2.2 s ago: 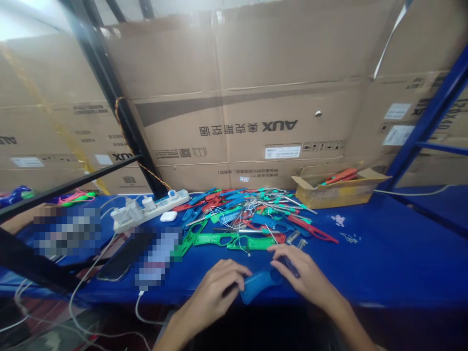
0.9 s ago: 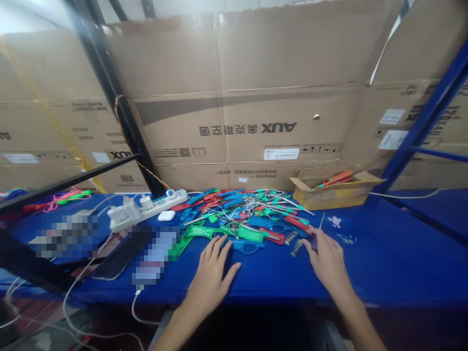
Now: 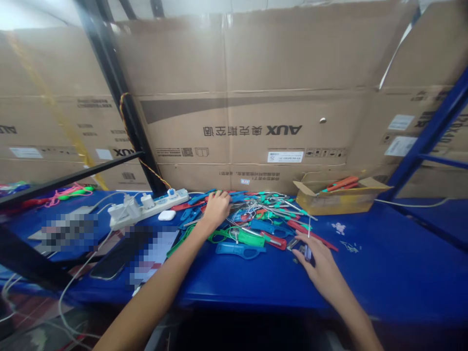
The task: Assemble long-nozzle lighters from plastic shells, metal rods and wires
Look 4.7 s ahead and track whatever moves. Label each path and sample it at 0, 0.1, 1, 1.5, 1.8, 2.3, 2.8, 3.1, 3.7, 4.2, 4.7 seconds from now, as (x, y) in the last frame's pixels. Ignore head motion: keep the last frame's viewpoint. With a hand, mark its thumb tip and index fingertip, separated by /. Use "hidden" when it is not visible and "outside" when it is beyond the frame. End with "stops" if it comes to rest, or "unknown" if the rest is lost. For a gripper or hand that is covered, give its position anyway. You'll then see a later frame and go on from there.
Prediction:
blue plastic lighter shell half: (234, 197) (236, 191) (259, 279) stops
small screwdriver with dark handle: (308, 249) (310, 250) (308, 250) (308, 251) (309, 251) (273, 197) (267, 198) (268, 198) (262, 208) (269, 203) (268, 200)
metal nozzle rod with green collar and wires: hidden hidden hidden (284, 199) (275, 175) (244, 180) (246, 189) (244, 191) (235, 187) (226, 178) (232, 182)
left hand: (236, 202)/(234, 200) (235, 199)/(235, 198) (278, 220)/(275, 219) (288, 212)/(288, 206) (273, 182)/(274, 178) (250, 183)/(248, 182) (253, 192)/(249, 190) (255, 195)/(248, 192) (249, 188)/(238, 187) (240, 180)/(228, 178) (245, 183)/(235, 181)
right hand: (295, 251)/(294, 239) (296, 250)/(295, 239) (295, 252)/(293, 239) (294, 252)/(292, 239) (296, 252)/(293, 240) (264, 208)/(265, 203) (260, 211)/(259, 203) (261, 208)/(260, 205) (258, 218)/(254, 218) (259, 212)/(263, 210) (257, 212)/(257, 206)

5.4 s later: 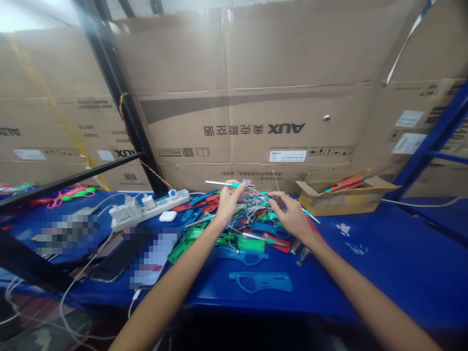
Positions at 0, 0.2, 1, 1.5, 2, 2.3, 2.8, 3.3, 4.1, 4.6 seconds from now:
metal nozzle rod with green collar and wires: (235, 185) (234, 186) (242, 190) (242, 191) (244, 191) (247, 192) (247, 193) (249, 194) (253, 196) (244, 199)
left hand: (248, 182)/(239, 184) (249, 182)/(240, 186) (259, 189)/(249, 191) (256, 187)/(247, 191) (258, 192)/(248, 192) (261, 195)/(250, 193) (261, 195)/(250, 193) (263, 197)/(252, 194) (266, 202)/(258, 192) (258, 203)/(256, 205)
right hand: (270, 201)/(267, 198) (269, 201)/(267, 200) (267, 204)/(264, 203) (269, 202)/(267, 206) (268, 204)/(269, 210) (268, 205)/(268, 210) (269, 204)/(268, 209) (270, 204)/(267, 209) (266, 205)/(265, 206) (264, 208)/(262, 207)

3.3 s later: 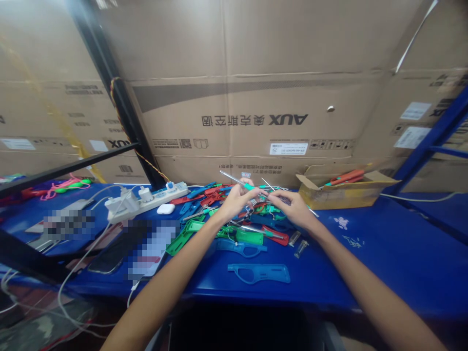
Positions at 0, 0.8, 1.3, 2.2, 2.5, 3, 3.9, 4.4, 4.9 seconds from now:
small screwdriver with dark handle: (281, 197) (278, 197) (274, 197) (276, 197) (272, 198) (273, 206) (284, 191) (291, 238) (283, 260)
metal nozzle rod with green collar and wires: (248, 187) (252, 189) (243, 192) (243, 196) (246, 196) (245, 202) (233, 199) (229, 230) (226, 263)
left hand: (263, 189)/(252, 187) (266, 195)/(258, 185) (257, 196)/(255, 198) (259, 197)/(260, 206) (259, 196)/(260, 217) (257, 209)/(267, 202) (246, 197)/(249, 196) (239, 235)/(243, 231) (243, 270)/(244, 265)
right hand: (269, 198)/(266, 202) (265, 198)/(264, 199) (263, 201)/(261, 200) (264, 201)/(261, 201) (262, 202)/(259, 203) (262, 205)/(258, 209) (276, 188)/(272, 190) (274, 242)/(271, 231) (271, 268)/(265, 263)

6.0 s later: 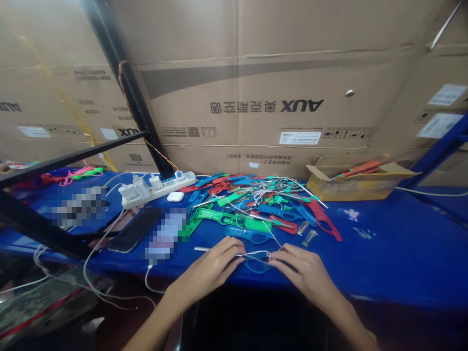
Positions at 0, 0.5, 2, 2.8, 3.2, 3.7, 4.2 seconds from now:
left hand: (243, 261)/(249, 258) (244, 261)/(245, 258) (242, 251)/(244, 255) (239, 250)/(242, 252) (241, 253)/(244, 255) (242, 246)/(245, 252) (241, 244)/(244, 251)

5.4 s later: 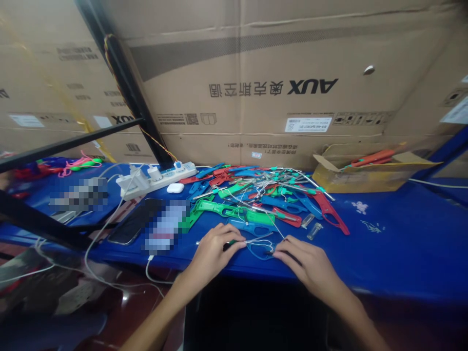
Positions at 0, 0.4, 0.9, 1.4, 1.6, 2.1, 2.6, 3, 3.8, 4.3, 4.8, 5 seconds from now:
blue plastic lighter shell half: (265, 249) (265, 249) (265, 249) (265, 250) (265, 250) (264, 254) (263, 254) (263, 254) (263, 253) (264, 253) (271, 251) (282, 252)
small screwdriver with dark handle: (289, 244) (288, 244) (288, 244) (288, 245) (288, 245) (288, 245) (288, 245) (288, 246) (287, 248) (287, 248) (295, 245) (311, 245)
metal nozzle rod with green collar and wires: (232, 243) (231, 242) (231, 243) (231, 245) (231, 244) (231, 240) (230, 241) (232, 245) (225, 250) (224, 248) (228, 246) (235, 244)
left hand: (246, 243)/(246, 245) (247, 243)/(246, 245) (245, 245)/(245, 244) (245, 247)/(248, 243) (245, 245)/(248, 243) (242, 242)/(245, 241) (244, 259)/(249, 256) (245, 255)/(246, 255) (241, 250)/(242, 251) (247, 248)/(246, 250) (246, 255)/(243, 232) (237, 254)/(235, 241)
right hand: (277, 253)/(274, 255) (278, 253)/(274, 255) (278, 254)/(274, 257) (277, 254)/(274, 256) (277, 254)/(274, 256) (274, 259)/(274, 253) (274, 259)/(274, 255) (273, 259)/(273, 255) (274, 259)/(273, 256) (273, 260)/(273, 257) (280, 257)/(279, 255) (293, 260)/(290, 255)

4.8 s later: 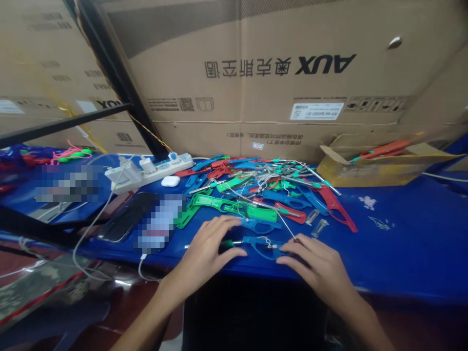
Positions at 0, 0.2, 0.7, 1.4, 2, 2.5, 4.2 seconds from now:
blue plastic lighter shell half: (272, 250) (285, 251) (317, 269) (309, 264) (291, 259) (289, 259) (288, 274)
small screwdriver with dark handle: (299, 244) (318, 245) (371, 264) (355, 260) (329, 262) (324, 262) hidden
metal nozzle rod with green collar and wires: (227, 244) (234, 243) (240, 245) (232, 242) (231, 249) (232, 252) (226, 263)
left hand: (245, 253)/(242, 228) (236, 252)/(233, 238) (257, 256)/(262, 241) (246, 249)/(257, 235) (244, 253)/(253, 244) (251, 262)/(260, 243) (248, 270)/(251, 257)
right hand: (283, 257)/(280, 253) (298, 262)/(293, 255) (329, 280)/(321, 270) (327, 274)/(316, 266) (308, 265)/(300, 258) (309, 265)/(297, 258) unknown

